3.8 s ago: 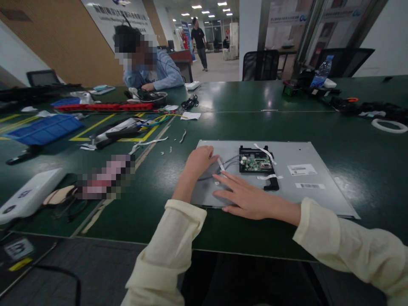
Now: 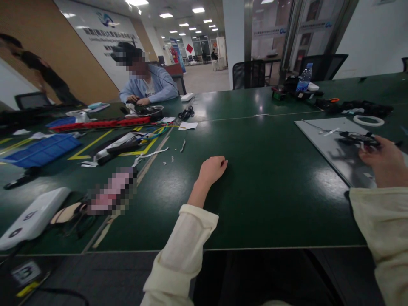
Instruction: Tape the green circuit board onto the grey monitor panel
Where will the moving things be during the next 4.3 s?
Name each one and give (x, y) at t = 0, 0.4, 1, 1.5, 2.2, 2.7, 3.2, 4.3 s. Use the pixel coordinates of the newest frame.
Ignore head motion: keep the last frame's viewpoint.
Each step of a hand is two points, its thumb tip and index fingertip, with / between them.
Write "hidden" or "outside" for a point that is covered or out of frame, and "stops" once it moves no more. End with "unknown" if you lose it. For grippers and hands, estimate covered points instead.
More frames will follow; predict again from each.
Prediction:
green circuit board in black bracket: hidden (365, 125) (277, 144) (259, 165) (256, 164) (255, 165) stops
white tape strip: (379, 149) (379, 149) (379, 149) (379, 149) hidden hidden hidden (233, 170)
left hand: (227, 162)/(224, 167) (227, 162)/(224, 167) (219, 150)/(218, 153) (221, 147)/(222, 149) (256, 174)/(254, 161) (256, 174)/(254, 161) (256, 174)/(254, 161) (249, 179)/(253, 165)

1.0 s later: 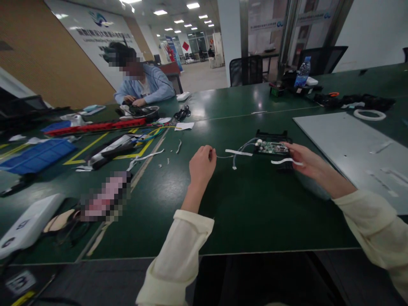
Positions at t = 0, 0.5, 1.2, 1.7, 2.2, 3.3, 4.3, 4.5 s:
green circuit board in black bracket: (273, 145) (253, 169) stops
white tape strip: (381, 149) (381, 149) hidden hidden hidden (228, 173) (236, 175) (236, 174)
left hand: (214, 151)/(214, 154) (216, 148)/(217, 150) (253, 175)/(251, 161) (253, 175)/(251, 161) (253, 176)/(251, 161) (246, 180)/(250, 166) (255, 181)/(250, 164) (255, 180)/(250, 164)
right hand: (286, 145)/(282, 146) (264, 162)/(261, 161) unknown

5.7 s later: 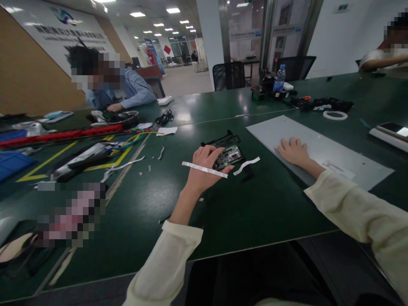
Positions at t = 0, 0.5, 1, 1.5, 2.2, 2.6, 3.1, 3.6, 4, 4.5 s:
grey monitor panel: (312, 155) (301, 159) (290, 165) (281, 168) (283, 172) (283, 172) (281, 167) (275, 167) (272, 164) (266, 163)
green circuit board in black bracket: (226, 156) (224, 147) (220, 141) (216, 140) (210, 133) (215, 139) (221, 147) (240, 150) (250, 153) (242, 153)
white tape strip: (198, 183) (198, 183) (198, 183) (198, 183) (198, 185) (281, 144) (303, 143) (297, 139) (295, 138) (285, 136)
white tape strip: (205, 169) (201, 165) (196, 161) (194, 159) (186, 157) (189, 158) (195, 159) (220, 154) (234, 152) (202, 151)
left hand: (230, 167)/(224, 151) (226, 159)/(224, 146) (221, 153)/(220, 142) (219, 150)/(217, 140) (211, 144)/(210, 135) (216, 151)/(213, 139) (222, 157)/(220, 144) (242, 162)/(240, 146) (252, 162)/(253, 147) (217, 148)/(214, 144)
right hand: (278, 147)/(283, 141) (263, 156)/(267, 146) (253, 170)/(253, 155) (245, 172)/(243, 158) (199, 194)/(199, 197) (282, 154)/(278, 144) (299, 156)/(300, 146) (293, 155)/(293, 140) (291, 154)/(291, 139) (282, 153)/(281, 138)

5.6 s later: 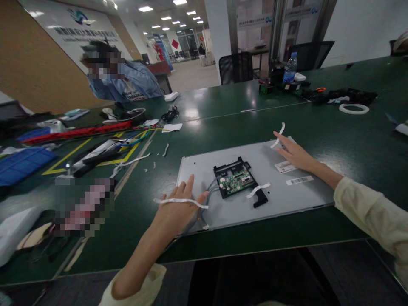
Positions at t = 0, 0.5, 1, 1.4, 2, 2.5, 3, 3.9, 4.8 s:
green circuit board in black bracket: (235, 180) (235, 179) (243, 169) (244, 168) (243, 171) (243, 171) (242, 172) (243, 170) (245, 169)
white tape strip: (279, 137) (277, 138) (277, 139) (279, 137) (265, 151) (258, 151) (256, 151) (253, 161) (265, 150)
white tape strip: (181, 201) (210, 184) (215, 171) (215, 170) (219, 147) (211, 168) (153, 243) (144, 257) (199, 196)
left hand: (205, 195)/(194, 177) (231, 195)/(226, 162) (236, 184)/(234, 156) (236, 184)/(233, 155) (240, 137)/(240, 138) (232, 170)/(224, 153) (182, 220)/(177, 203) (179, 232)/(177, 223) (223, 185)/(226, 174)
right hand: (278, 150)/(275, 133) (276, 155)/(272, 136) (276, 155)/(272, 137) (279, 151)/(274, 135) (273, 145)/(268, 158) (260, 156)/(257, 153) (260, 161)/(256, 158) (254, 179)/(246, 164) (266, 150)/(262, 147)

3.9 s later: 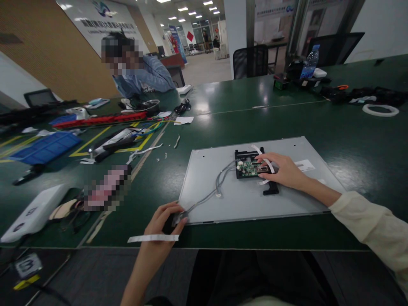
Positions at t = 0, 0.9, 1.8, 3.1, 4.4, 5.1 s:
white tape strip: (263, 158) (276, 148) (266, 145) (264, 149) (258, 148) (227, 178)
white tape strip: (154, 238) (208, 188) (233, 157) (238, 142) (232, 143) (202, 164)
left hand: (186, 220)/(185, 211) (232, 179)/(235, 169) (252, 154)/(251, 144) (251, 142)/(255, 144) (249, 137)/(252, 134) (222, 165)/(224, 164)
right hand: (262, 176)/(255, 160) (277, 148)/(274, 145) (274, 150)/(267, 145) (273, 154)/(270, 153) (269, 159)/(264, 152) (262, 173)/(254, 173)

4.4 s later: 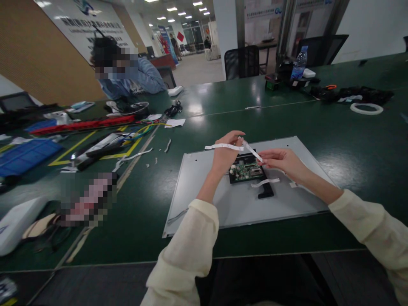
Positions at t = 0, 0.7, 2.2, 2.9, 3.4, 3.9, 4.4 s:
white tape strip: (252, 150) (221, 182) (220, 180) (224, 187) stops
white tape strip: (224, 146) (194, 169) (205, 162) (240, 153) (254, 153) (253, 153) (257, 157)
left hand: (242, 140)/(245, 136) (216, 170)/(217, 169) (214, 159)/(212, 149) (245, 148)/(245, 135) (229, 141)/(231, 135) (234, 150)/(238, 142) (247, 154)/(250, 151)
right hand: (263, 162)/(258, 155) (256, 177)/(248, 177) (235, 206)/(222, 200) (257, 162)/(259, 167) (263, 158)/(264, 162) (260, 158)/(260, 161) (261, 161)/(262, 163)

